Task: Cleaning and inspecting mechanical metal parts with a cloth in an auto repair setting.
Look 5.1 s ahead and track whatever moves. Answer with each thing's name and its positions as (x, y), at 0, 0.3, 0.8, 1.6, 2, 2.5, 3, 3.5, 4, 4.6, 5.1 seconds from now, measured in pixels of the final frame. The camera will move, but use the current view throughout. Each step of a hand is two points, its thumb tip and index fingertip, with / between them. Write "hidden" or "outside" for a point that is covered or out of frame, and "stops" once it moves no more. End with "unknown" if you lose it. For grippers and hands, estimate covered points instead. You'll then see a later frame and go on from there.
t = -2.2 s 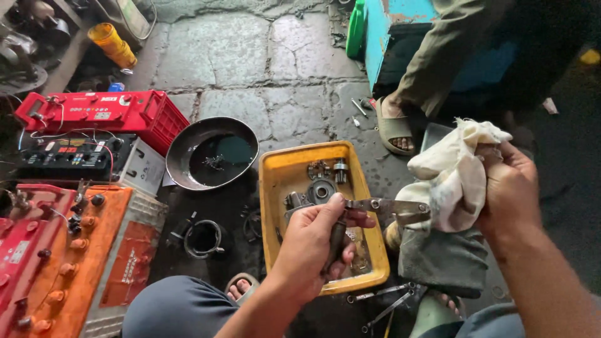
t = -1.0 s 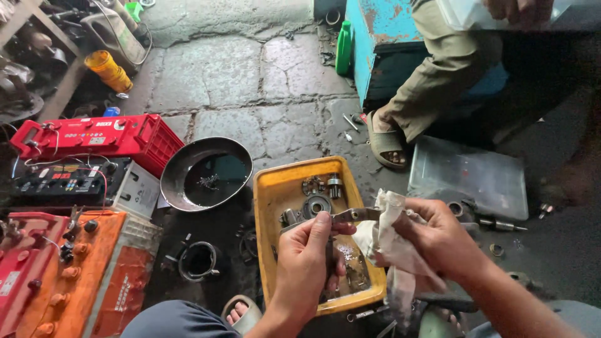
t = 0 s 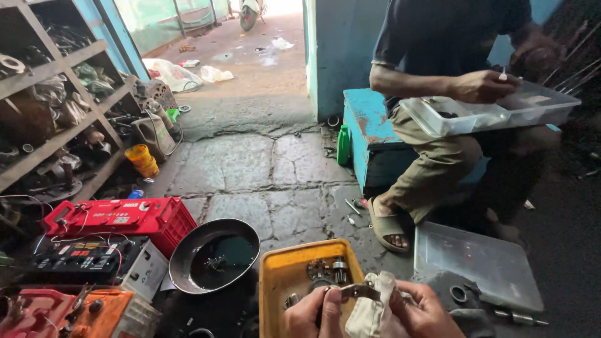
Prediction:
metal fork lever with cylindrical plunger: (346, 293) (348, 300) (350, 302) (353, 302) (345, 317) (346, 299) (358, 311) (366, 310) (365, 308) (386, 319) (386, 321)
stained white cloth: (374, 310) (374, 318) (380, 319) (380, 317) (372, 335) (391, 308) (390, 318) (417, 322) (413, 324) (388, 318) (393, 321)
left hand: (338, 292)/(342, 300) (337, 292)/(336, 303) (344, 300)/(342, 308) (346, 302)/(346, 293) (334, 306)/(336, 307) (342, 304)/(353, 294) (350, 306)/(351, 302) (345, 294)/(372, 315) (348, 296)/(373, 309) (368, 330)/(378, 334) (365, 333)/outside
right hand: (384, 295)/(371, 297) (383, 308)/(372, 312) (395, 305)/(381, 298) (393, 318)/(382, 316) (376, 336)/(370, 335) (397, 300)/(391, 303) outside/(399, 331) (418, 272)/(405, 289) (416, 290)/(403, 293) (404, 294)/(390, 316) (402, 300)/(392, 318)

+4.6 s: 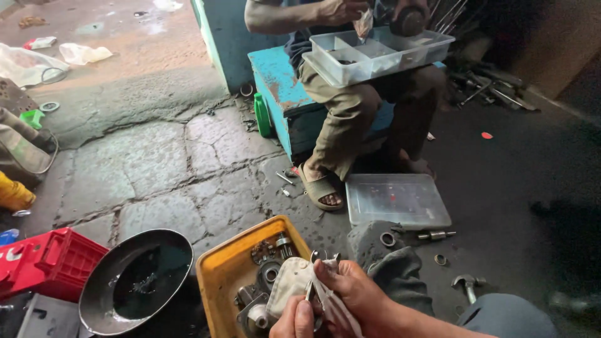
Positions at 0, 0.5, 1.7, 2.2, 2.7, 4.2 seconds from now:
metal fork lever with cylindrical plunger: (311, 289) (312, 290) (309, 293) (311, 294) (308, 293) (290, 280)
stained white cloth: (308, 293) (313, 294) (317, 295) (316, 298) (314, 298) (320, 297)
left hand: (299, 303)/(311, 302) (299, 306)/(313, 305) (296, 306)/(309, 304) (299, 308)/(312, 306) (296, 305)/(310, 305) (277, 287)/(298, 295)
right hand: (319, 265)/(311, 289) (317, 272)/(312, 291) (315, 277)/(311, 293) (316, 277)/(312, 293) (313, 275)/(307, 292) (307, 283)/(302, 285)

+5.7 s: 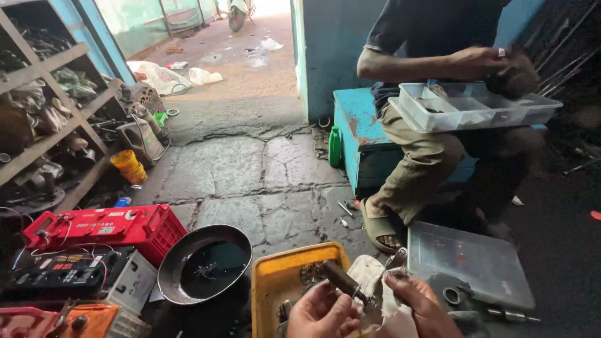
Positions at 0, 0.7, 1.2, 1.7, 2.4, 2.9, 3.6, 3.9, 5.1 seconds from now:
metal fork lever with cylindrical plunger: (362, 295) (349, 308) (355, 306) (340, 297) (356, 298) (356, 302) (359, 300) (359, 307) (362, 306)
stained white cloth: (383, 300) (375, 310) (376, 313) (389, 292) (391, 322) (388, 321) (387, 316) outside (385, 333)
left hand: (346, 303)/(325, 283) (349, 319)/(339, 299) (363, 322)/(353, 300) (348, 306)/(343, 286) (349, 300)/(351, 297) (352, 305)/(352, 299) (358, 307)/(357, 291) (353, 309)/(356, 296) (352, 319)/(350, 293)
right hand: (392, 279)/(377, 283) (367, 306)/(361, 304) (373, 294)/(362, 298) (395, 305)/(391, 284) (393, 279)/(379, 290) (388, 283)/(377, 293) (390, 279)/(379, 284) (384, 284)/(370, 303) (379, 322)/(370, 314)

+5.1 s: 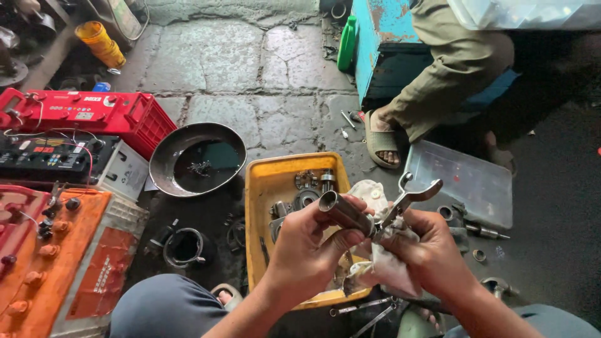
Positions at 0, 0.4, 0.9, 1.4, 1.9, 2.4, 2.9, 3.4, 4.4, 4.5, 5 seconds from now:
metal fork lever with cylindrical plunger: (368, 223) (362, 218) (349, 207) (354, 227) (365, 238) (351, 226) (355, 225) (340, 229) (343, 228) (343, 228) (345, 219)
stained white cloth: (385, 249) (380, 259) (451, 211) (376, 218) (393, 266) (398, 253) (410, 245) (404, 250) (442, 204) (449, 198) (370, 258)
left hand: (360, 236)/(361, 210) (355, 232)/(361, 205) (348, 220)/(350, 196) (353, 243)/(363, 218) (375, 254)/(370, 235) (361, 233)/(346, 214) (364, 233)/(355, 206) (349, 237)/(339, 214) (344, 212)/(346, 202) (343, 210)/(345, 204) (348, 220)/(353, 207)
right hand: (380, 239)/(372, 230) (380, 266)/(381, 259) (473, 219)/(473, 207) (362, 256)/(369, 230) (386, 263)/(378, 254) (402, 208)/(380, 216) (425, 195)/(403, 207) (410, 204)/(395, 212) (454, 182)/(452, 184) (458, 184)/(459, 179) (370, 233)/(357, 243)

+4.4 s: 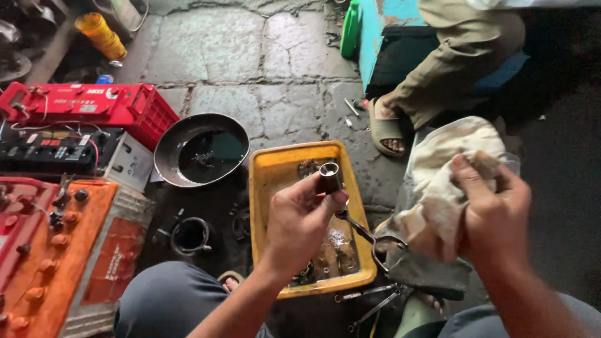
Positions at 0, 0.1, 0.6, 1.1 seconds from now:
metal fork lever with cylindrical plunger: (344, 212) (343, 213) (346, 204) (364, 220)
stained white cloth: (446, 188) (453, 182) (371, 243) hidden
left hand: (345, 196)/(346, 186) (343, 194)/(346, 188) (348, 204)/(353, 191) (358, 232)/(360, 204)
right hand: (459, 165)/(457, 167) (463, 166)/(465, 162) (371, 217)/(359, 228) (352, 240)/(354, 251)

